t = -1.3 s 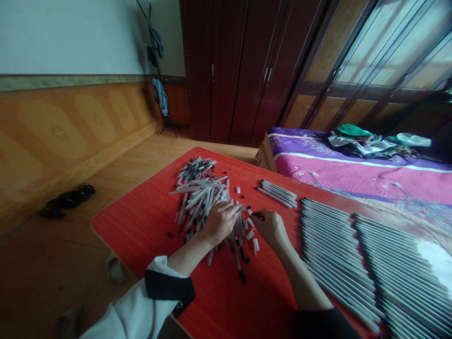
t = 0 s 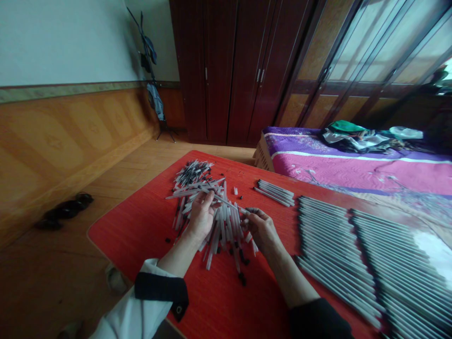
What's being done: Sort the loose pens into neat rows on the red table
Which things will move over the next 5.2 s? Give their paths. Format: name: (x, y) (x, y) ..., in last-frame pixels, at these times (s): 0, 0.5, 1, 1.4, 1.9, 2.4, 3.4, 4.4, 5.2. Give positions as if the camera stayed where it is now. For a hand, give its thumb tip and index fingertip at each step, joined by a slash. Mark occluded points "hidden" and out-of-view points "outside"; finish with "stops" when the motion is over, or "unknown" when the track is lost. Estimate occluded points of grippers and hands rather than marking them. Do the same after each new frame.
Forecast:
translucent pen with black tip: (227, 202) (232, 206) (234, 206) (236, 210) (236, 211) (236, 210) (264, 203) hidden hidden
left hand: (214, 193)/(214, 192) (218, 195)/(217, 192) (222, 197)/(221, 195) (223, 199)/(221, 196) (225, 202)/(223, 200) (224, 201)/(222, 200) (236, 208)/(236, 203) (221, 197)/(222, 197) (235, 219)/(242, 217)
right hand: (247, 213)/(248, 213) (245, 215)/(244, 212) (246, 216)/(243, 216) (246, 218)/(244, 220) (248, 220)/(245, 219) (246, 219)/(243, 216) (278, 210)/(275, 212) (262, 203)/(263, 205) (243, 222)/(245, 223)

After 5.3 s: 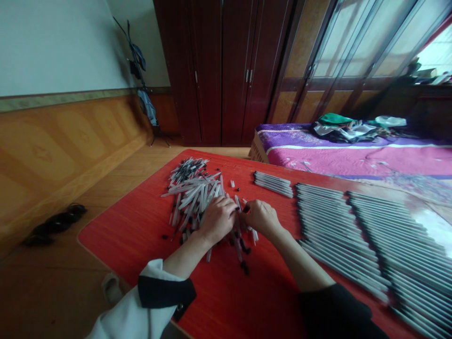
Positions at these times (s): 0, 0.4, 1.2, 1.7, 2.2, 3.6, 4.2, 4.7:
translucent pen with black tip: hidden hidden hidden hidden hidden (226, 186) (217, 189) (232, 191)
thin black pen refill: hidden hidden hidden hidden hidden (237, 191) (229, 192) (270, 177)
left hand: (237, 211)/(241, 211) (242, 220)/(246, 219) (238, 219)/(241, 216) (239, 223)/(242, 220) (240, 220)/(242, 221) (230, 194)/(229, 194) (221, 188)/(222, 194) (231, 196)/(234, 195)
right hand: (244, 212)/(246, 214) (249, 217)/(247, 216) (244, 213)/(247, 213) (247, 216)/(249, 214) (247, 219)/(249, 215) (243, 208)/(244, 213) (241, 197)/(240, 190) (301, 166)/(290, 173)

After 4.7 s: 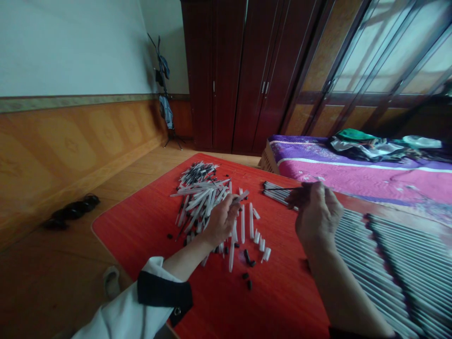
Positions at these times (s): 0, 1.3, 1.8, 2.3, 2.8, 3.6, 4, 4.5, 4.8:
translucent pen with black tip: (241, 198) (232, 195) (229, 192) (227, 191) (228, 192) (252, 214) stops
left hand: (240, 203)/(243, 203) (233, 200)/(236, 200) (230, 199)/(233, 199) (227, 198)/(231, 197) (228, 198)/(232, 197) (248, 219)/(252, 215) stops
right hand: (317, 180)/(304, 186) (255, 203)/(252, 210) (251, 281)/(247, 276) (246, 241)/(241, 245) (253, 239)/(250, 240) (274, 211)/(273, 210) (272, 212)/(269, 212) stops

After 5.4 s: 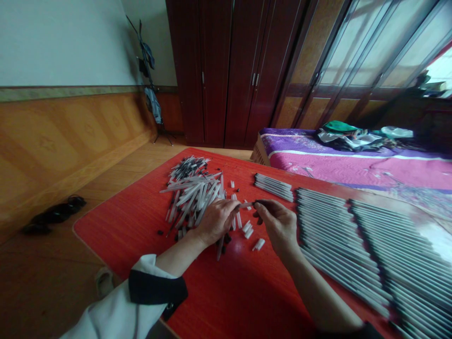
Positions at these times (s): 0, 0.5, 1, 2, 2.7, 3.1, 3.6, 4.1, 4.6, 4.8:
translucent pen with black tip: (242, 205) (242, 206) (245, 208) (243, 207) (243, 206) (244, 207) (244, 208) (222, 188) (217, 193) (220, 197)
left hand: (240, 210)/(243, 207) (240, 210)/(244, 207) (242, 212)/(246, 209) (239, 210)/(243, 207) (239, 211)/(244, 208) (240, 211)/(243, 209) (239, 212)/(244, 209) (228, 196)/(229, 196) (220, 186)/(218, 190) (221, 186)/(220, 186)
right hand: (255, 205)/(255, 203) (255, 203)/(255, 208) (255, 203)/(255, 212) (255, 205)/(253, 206) (255, 205)/(253, 207) (256, 204)/(253, 206) (255, 203)/(252, 209) (260, 246)/(258, 242) (249, 239)/(254, 243) (243, 217)/(245, 223)

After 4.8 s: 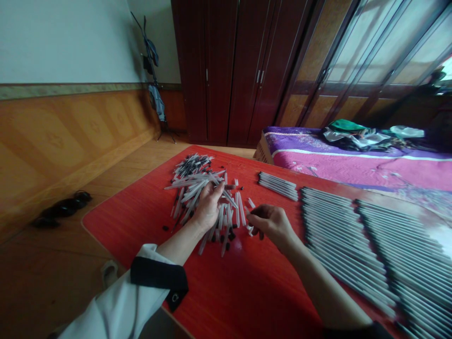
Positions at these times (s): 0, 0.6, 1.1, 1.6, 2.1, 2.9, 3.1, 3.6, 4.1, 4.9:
translucent pen with black tip: (225, 194) (234, 198) (240, 203) (267, 186) (269, 191) hidden hidden hidden hidden hidden
left hand: (226, 184)/(225, 184) (232, 190)/(229, 189) (235, 194)/(232, 194) (237, 193)/(236, 186) (234, 191)/(233, 185) (190, 179)/(193, 179) (188, 179)/(191, 178) (192, 178)/(195, 178) (207, 177)/(212, 183) (213, 179)/(216, 187)
right hand: (248, 215)/(250, 220) (246, 210)/(244, 211) (250, 211)/(247, 211) (285, 194)/(282, 194) (289, 199)/(287, 202) (232, 181)/(233, 184) (217, 172)/(218, 174) (209, 177)/(216, 178) (218, 188)/(219, 192) (234, 207)/(238, 211)

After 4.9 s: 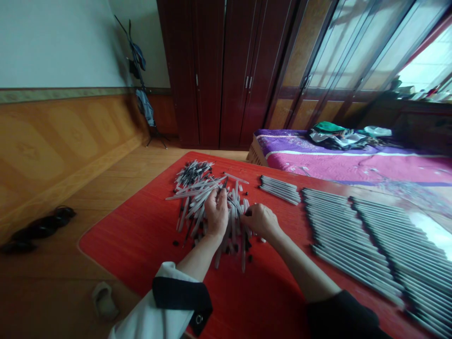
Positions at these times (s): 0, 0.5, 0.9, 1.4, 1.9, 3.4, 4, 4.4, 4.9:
translucent pen barrel: (237, 179) (234, 170) (242, 189) (246, 204) (247, 205) (249, 204) (251, 202) (266, 216) (268, 214)
left hand: (224, 189)/(227, 197) (225, 187)/(228, 196) (208, 184)/(213, 188) (211, 185)/(215, 189) (226, 188)/(229, 191) (244, 199)/(243, 198) (246, 200)/(246, 200) (260, 215)/(263, 212) (260, 214)/(263, 209)
right hand: (243, 214)/(247, 218) (241, 177)/(241, 174) (253, 199)/(251, 197) (258, 213)/(254, 212) (255, 214)/(250, 213) (251, 245)/(254, 245) (256, 245)/(251, 247) (264, 216)/(259, 219) (274, 204)/(269, 208)

